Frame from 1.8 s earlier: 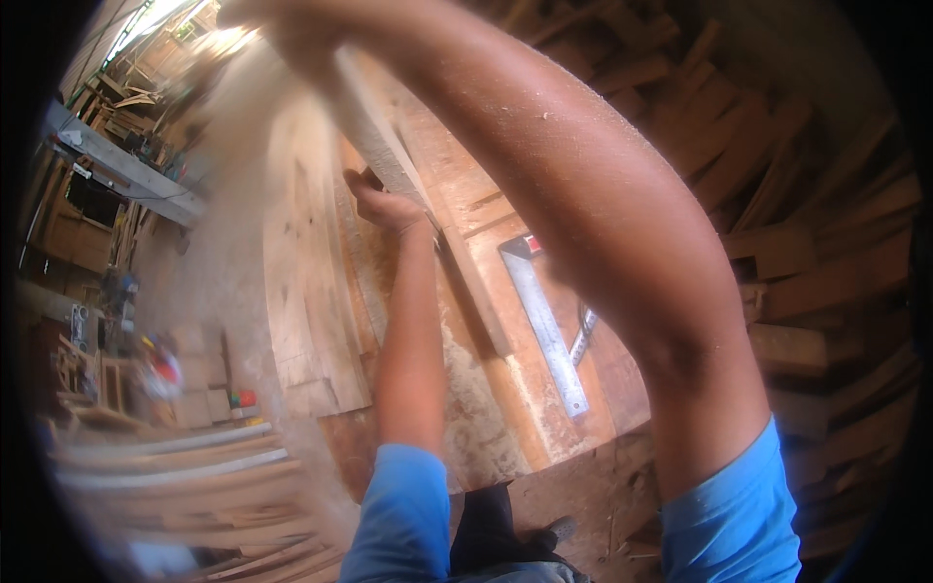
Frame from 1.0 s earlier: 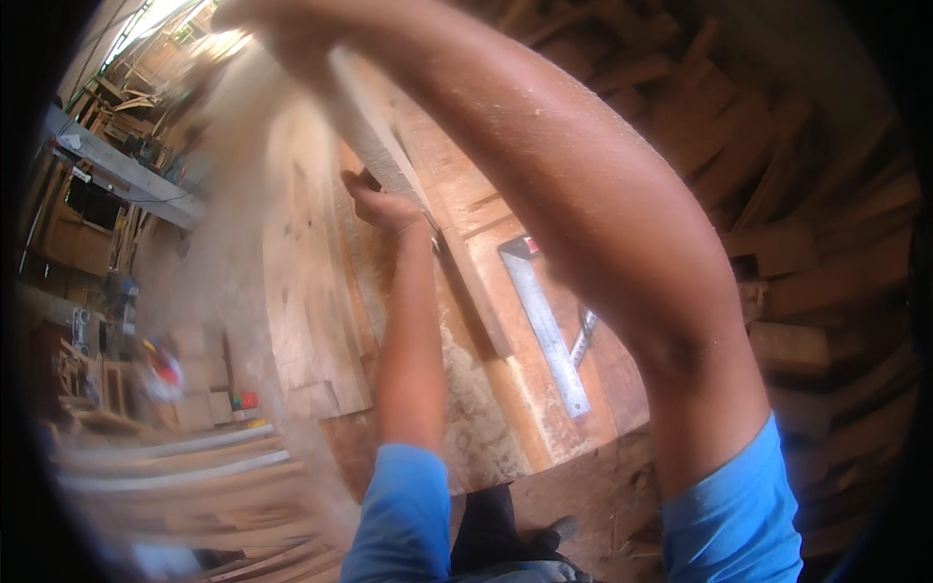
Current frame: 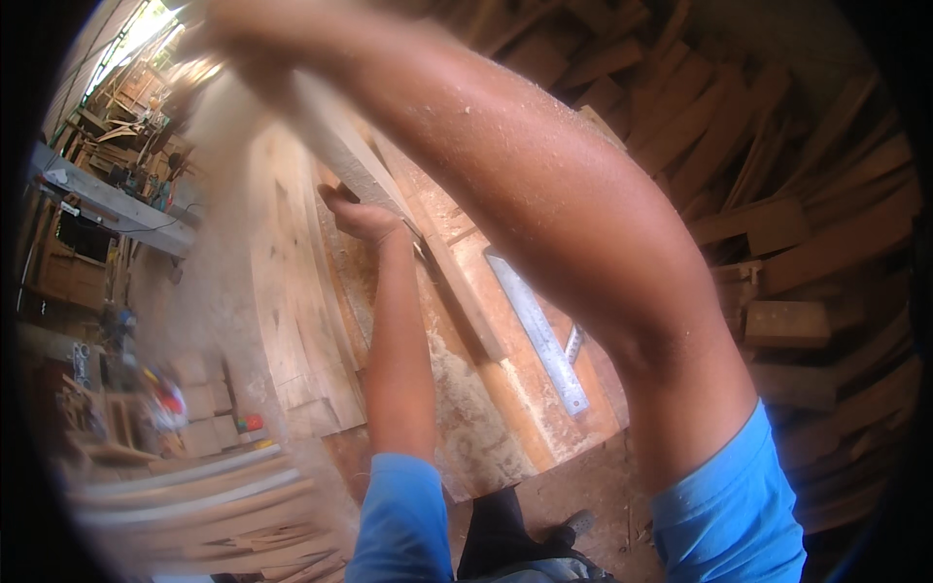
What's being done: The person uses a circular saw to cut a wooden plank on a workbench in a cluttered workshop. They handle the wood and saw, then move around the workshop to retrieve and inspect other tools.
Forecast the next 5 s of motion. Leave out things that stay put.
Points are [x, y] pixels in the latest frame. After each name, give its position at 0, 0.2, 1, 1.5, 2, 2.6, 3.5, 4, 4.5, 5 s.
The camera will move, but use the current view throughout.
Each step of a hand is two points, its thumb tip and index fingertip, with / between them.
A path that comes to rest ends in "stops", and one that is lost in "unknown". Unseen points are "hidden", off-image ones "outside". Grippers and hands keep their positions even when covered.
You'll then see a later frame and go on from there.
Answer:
wooden plank with slotted ends: [296, 106] [296, 107] [295, 103] [292, 101] [290, 99] [290, 94] [230, 33] [233, 35] [220, 30] [233, 23]
left hand: [317, 190]/[355, 173] [318, 192]/[353, 170] [317, 188]/[355, 169] [318, 189]/[355, 169] [317, 184]/[357, 166] [317, 179]/[352, 161] [329, 169]/[353, 171] [329, 176]/[341, 179] [330, 187]/[338, 189] [325, 145]/[331, 148]
right hand: [189, 62]/[227, 34] [191, 66]/[229, 37] [195, 62]/[235, 36] [188, 60]/[230, 33] [186, 60]/[231, 27] [185, 57]/[232, 17] [211, 59]/[260, 5] [216, 67]/outside [209, 72]/outside [225, 49]/outside

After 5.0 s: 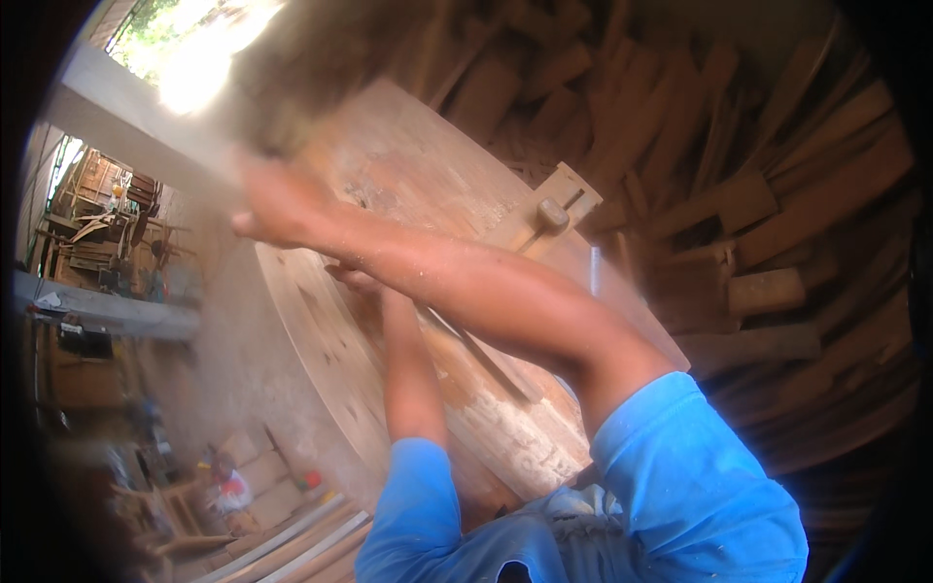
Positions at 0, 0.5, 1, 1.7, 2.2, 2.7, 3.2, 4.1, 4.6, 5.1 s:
wooden plank with slotted ends: [216, 172] [245, 137] [220, 157] [597, 426] [627, 467] [600, 477] [590, 468] [612, 472] [610, 466] [601, 492]
left hand: [342, 256]/[344, 252] [322, 230]/[330, 222] [325, 485]/[338, 463] [493, 484]/[556, 449] [584, 451]/[606, 440] [605, 475]/[622, 466] [596, 465]/[611, 458] [537, 404]/[545, 384] [538, 403]/[541, 399] [590, 480]/[560, 458]
right hand: [240, 230]/[250, 149] [240, 187]/[242, 122] [250, 233]/[243, 180] [529, 486]/[519, 469] [710, 502]/[695, 481] [673, 508]/[678, 514] [660, 512]/[656, 513] [714, 563]/[693, 574] [710, 565]/[688, 577] [684, 541]/[672, 545]

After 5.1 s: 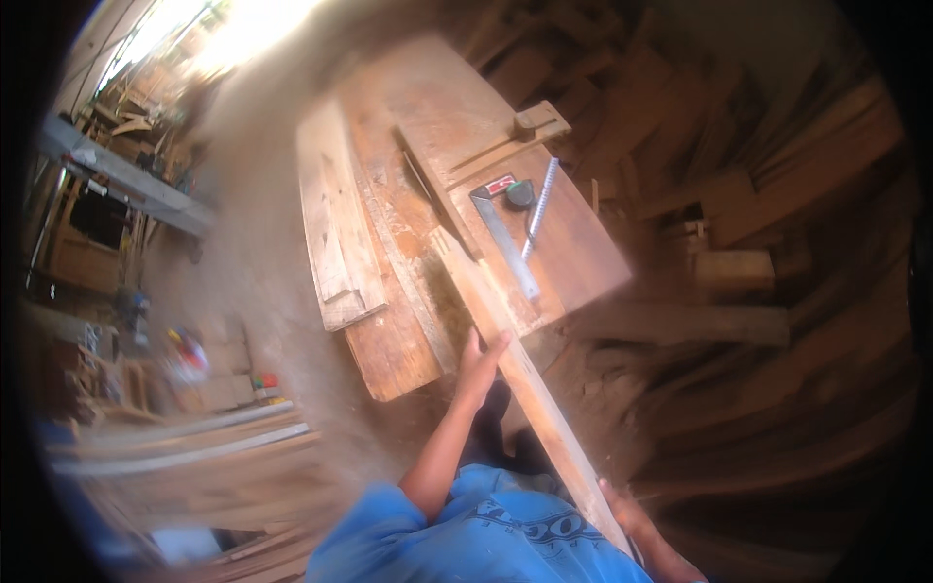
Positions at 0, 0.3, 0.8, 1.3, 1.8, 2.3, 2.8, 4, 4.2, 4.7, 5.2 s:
wooden plank with slotted ends: [518, 372] [517, 378] [512, 356] [508, 344] [503, 334] [499, 308] [493, 302] [478, 296] [476, 293] stops
left hand: [504, 334]/[485, 323] [508, 344]/[489, 320] [501, 311]/[479, 294] [499, 299]/[477, 282] [492, 290]/[473, 275] [492, 276]/[467, 260] [483, 262]/[460, 249] [468, 253]/[449, 237] [467, 254]/[446, 237] [464, 251]/[442, 233] [460, 244]/[442, 227]
right hand: [605, 480]/[592, 492] [586, 467]/[577, 472] [572, 438]/[552, 451] [571, 427]/[557, 441] [570, 416]/[551, 434] [570, 408]/[555, 431] [560, 398]/[545, 419] [544, 394]/[532, 410] [543, 392]/[533, 407] [540, 386]/[528, 402] [537, 380]/[528, 396]

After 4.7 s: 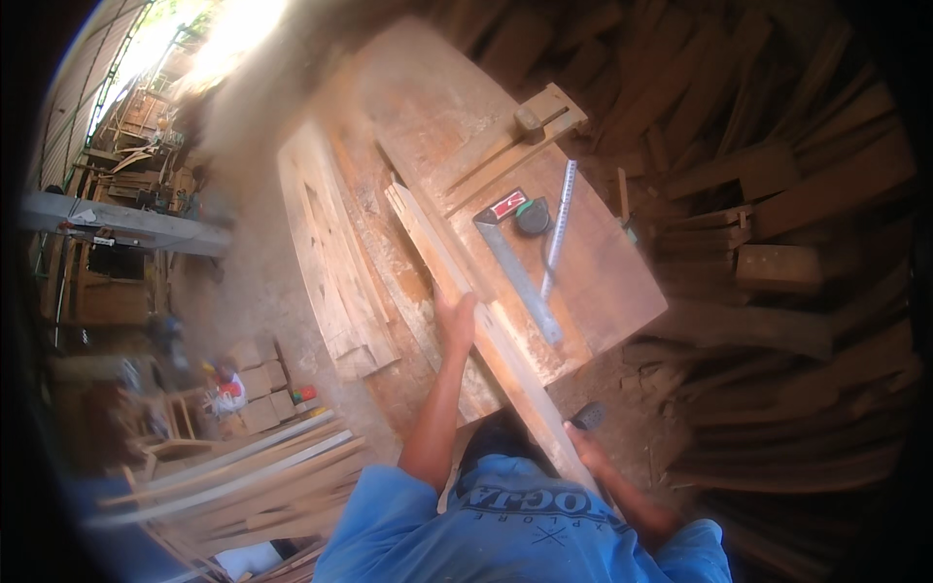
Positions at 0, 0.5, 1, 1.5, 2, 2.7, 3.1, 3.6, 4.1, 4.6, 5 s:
wooden plank with slotted ends: [488, 331] [491, 328] [510, 356] [562, 453] [541, 487] [448, 526] [467, 493] [455, 457] [366, 404] [364, 340] [344, 263]
left hand: [472, 295]/[447, 271] [468, 285]/[447, 263] [479, 292]/[458, 269] [527, 413]/[522, 402] [492, 449]/[533, 427] [420, 491]/[437, 462] [410, 453]/[445, 422] [426, 384]/[461, 374] [355, 320]/[329, 311] [350, 309]/[327, 298] [358, 320]/[345, 311]
right hand: [567, 424]/[557, 435] [565, 415]/[557, 424] [573, 426]/[560, 429] [623, 503]/[625, 498] [648, 539]/[666, 537] [612, 577]/[631, 574] [633, 561]/[633, 554] [597, 575]/[601, 566] [518, 530]/[522, 518] [485, 465]/[497, 454] [423, 353]/[449, 350]

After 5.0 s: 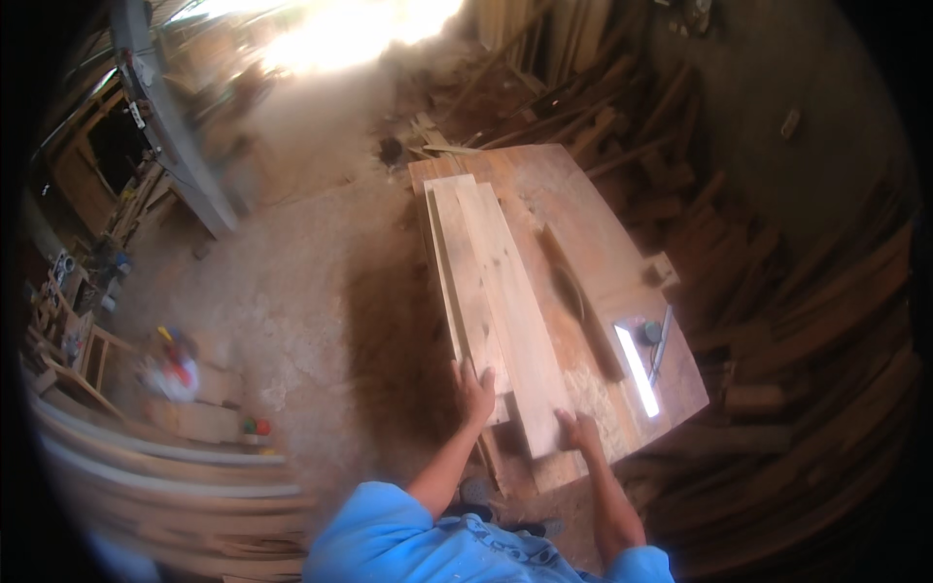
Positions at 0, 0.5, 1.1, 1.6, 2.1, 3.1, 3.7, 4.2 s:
wooden plank with slotted ends: [519, 313] [510, 298] [498, 292] stops
left hand: [491, 371]/[466, 359] [465, 367]/[452, 360] [465, 467]/[433, 459] [527, 488]/[469, 488] [543, 479]/[487, 483] outside outside [350, 565]/[359, 568]
right hand: [557, 412]/[564, 417] [526, 381]/[542, 388] [697, 394]/[693, 408] [660, 361]/[661, 359] [668, 361]/[669, 361] outside [502, 567]/[500, 564] [423, 511]/[427, 503]

